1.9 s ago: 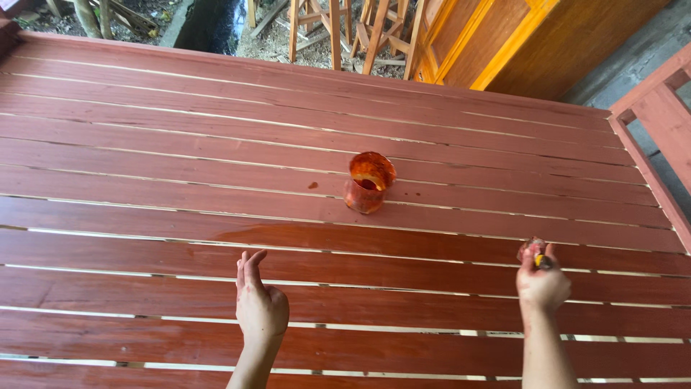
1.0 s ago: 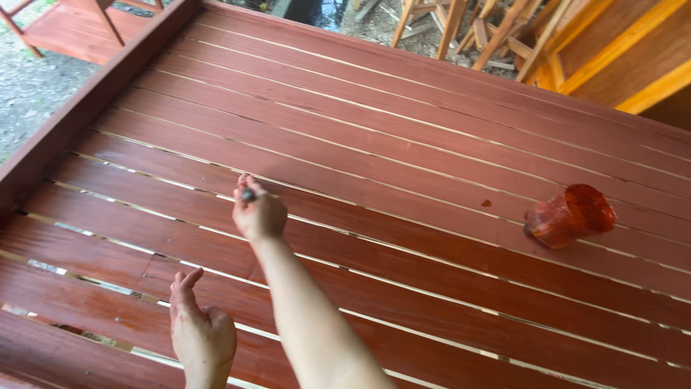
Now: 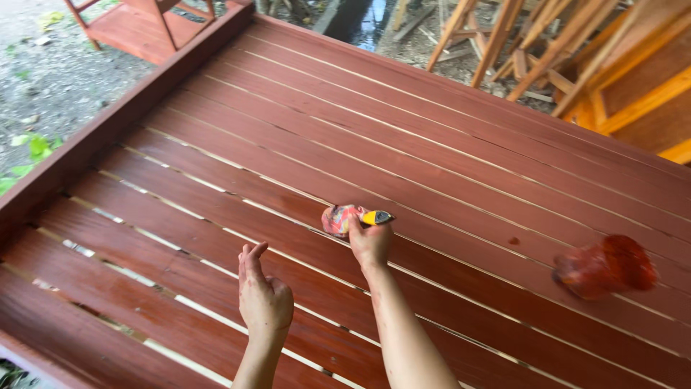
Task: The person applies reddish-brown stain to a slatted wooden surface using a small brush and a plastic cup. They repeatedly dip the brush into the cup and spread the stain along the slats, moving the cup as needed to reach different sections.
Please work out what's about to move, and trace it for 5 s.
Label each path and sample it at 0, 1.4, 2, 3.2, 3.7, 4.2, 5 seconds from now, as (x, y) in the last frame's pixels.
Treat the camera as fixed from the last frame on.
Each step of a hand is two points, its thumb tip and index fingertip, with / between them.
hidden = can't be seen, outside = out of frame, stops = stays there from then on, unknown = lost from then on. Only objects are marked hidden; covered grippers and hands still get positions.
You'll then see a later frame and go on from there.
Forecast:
yellow-handled paintbrush: (354, 219) (381, 229) (434, 254) (192, 145) (426, 213) outside (638, 281)
stained plastic cup: (605, 268) (605, 268) (605, 268) (605, 268) (605, 268) (605, 268) (618, 288)
left hand: (267, 284)/(263, 244) (280, 267)/(274, 225) (279, 258)/(271, 218) (151, 240)/(134, 209) (299, 238)/(298, 194) (410, 262)/(422, 222) (588, 315)/(581, 258)
right hand: (351, 215)/(359, 212) (378, 228)/(386, 223) (429, 254)/(433, 244) (181, 135)/(190, 138) (431, 202)/(427, 207) outside (615, 277)/(617, 270)

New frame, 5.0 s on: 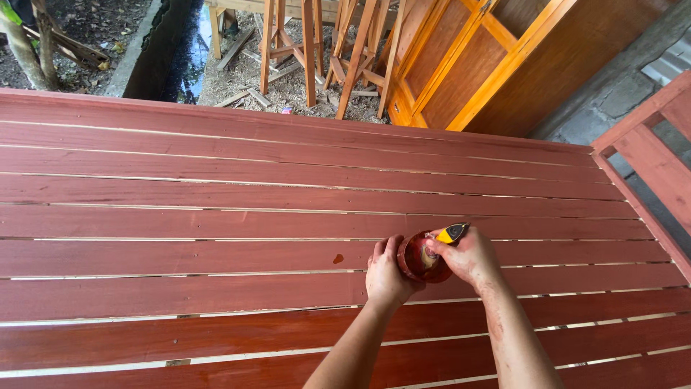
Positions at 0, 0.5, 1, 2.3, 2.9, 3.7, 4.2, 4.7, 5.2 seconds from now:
yellow-handled paintbrush: (444, 240) (413, 197) (396, 184) (224, 239) outside (166, 255) (401, 281) (547, 279) (376, 290)
stained plastic cup: (422, 260) (380, 210) (359, 201) (355, 207) stops
left hand: (422, 288)/(401, 237) (381, 239)/(356, 200) (366, 230)/(340, 198) (79, 322)/(67, 299) outside (37, 360)/outside (270, 336)/(257, 289) (332, 332)/(320, 284) (238, 351)/(232, 296)
right hand: (428, 244)/(429, 236) (410, 188)/(411, 190) (389, 185)/(397, 175) (237, 229)/(232, 232) outside (156, 252)/(170, 247) (394, 278)/(401, 278) (529, 274)/(544, 273) (366, 284)/(376, 274)

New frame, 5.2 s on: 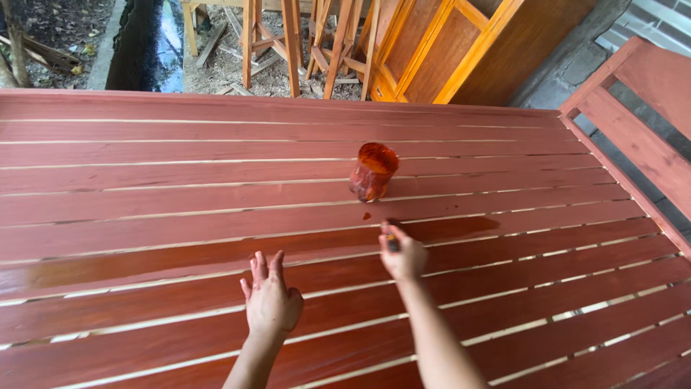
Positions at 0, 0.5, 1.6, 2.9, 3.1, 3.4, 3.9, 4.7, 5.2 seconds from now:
yellow-handled paintbrush: (390, 238) (211, 255) (247, 262) (282, 230) (194, 234) (122, 227) (113, 223) outside outside
left hand: (289, 291)/(276, 250) (163, 322)/(145, 275) (121, 325)/(102, 279) (7, 350)/outside outside outside outside outside outside
right hand: (382, 233)/(388, 226) (197, 258)/(207, 243) (239, 261)/(241, 249) (275, 240)/(272, 227) (187, 244)/(183, 229) (111, 229)/(120, 221) (100, 218)/(110, 212) outside outside

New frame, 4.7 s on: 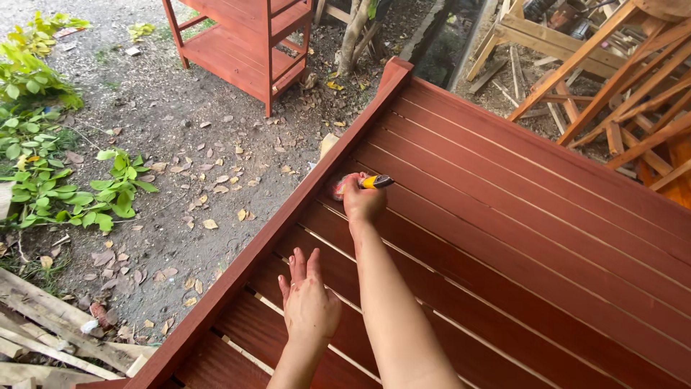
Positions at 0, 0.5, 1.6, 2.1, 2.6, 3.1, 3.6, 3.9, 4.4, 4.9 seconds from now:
yellow-handled paintbrush: (361, 185) (354, 195) (508, 302) outside outside outside outside outside outside outside
left hand: (321, 295)/(310, 252) (320, 290)/(310, 250) (412, 326)/(407, 274) outside/(571, 367) outside outside outside outside outside outside
right hand: (354, 172)/(361, 173) (340, 188)/(340, 195) (502, 295)/(514, 291) (664, 388)/(672, 381) outside outside outside outside outside outside

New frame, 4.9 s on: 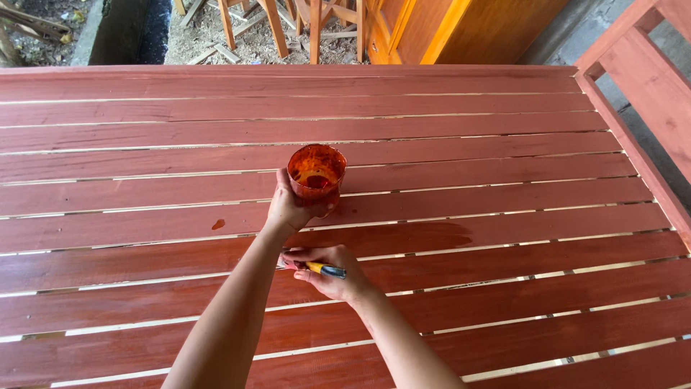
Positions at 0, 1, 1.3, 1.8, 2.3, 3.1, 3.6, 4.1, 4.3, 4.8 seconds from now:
yellow-handled paintbrush: (309, 266) (274, 272) (165, 262) (440, 228) (462, 164) (319, 138) (383, 156) (500, 225) (581, 222) (572, 253)
left hand: (329, 209)/(293, 173) (215, 231)/(184, 199) (102, 264)/(69, 245) (307, 252)/(284, 230) (322, 247)/(290, 225) (299, 241)/(270, 213) (326, 249)/(298, 221) (403, 264)/(384, 236) (448, 262)/(433, 234) (484, 258)/(473, 229)
right hand: (294, 274)/(286, 254) (269, 267)/(278, 239) (151, 269)/(159, 249) (437, 227)/(442, 215) (465, 161)/(461, 149) (309, 138)/(320, 133) (396, 151)/(395, 146) (504, 217)/(508, 215) (579, 217)/(584, 213) (565, 249)/(585, 227)

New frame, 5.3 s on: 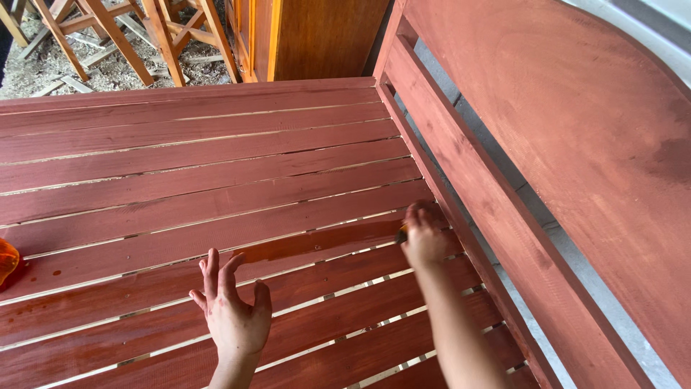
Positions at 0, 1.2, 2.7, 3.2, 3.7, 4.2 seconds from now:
yellow-handled paintbrush: (408, 225) (357, 235) (445, 219) (313, 246) (61, 317) outside
left hand: (260, 284)/(241, 255) (200, 307)/(177, 277) (197, 308)/(171, 280) (106, 342)/(69, 318) outside outside
right hand: (406, 236)/(411, 209) (349, 233)/(353, 228) (440, 218)/(444, 205) (305, 241)/(309, 231) (51, 323)/(55, 296) outside/(6, 297)

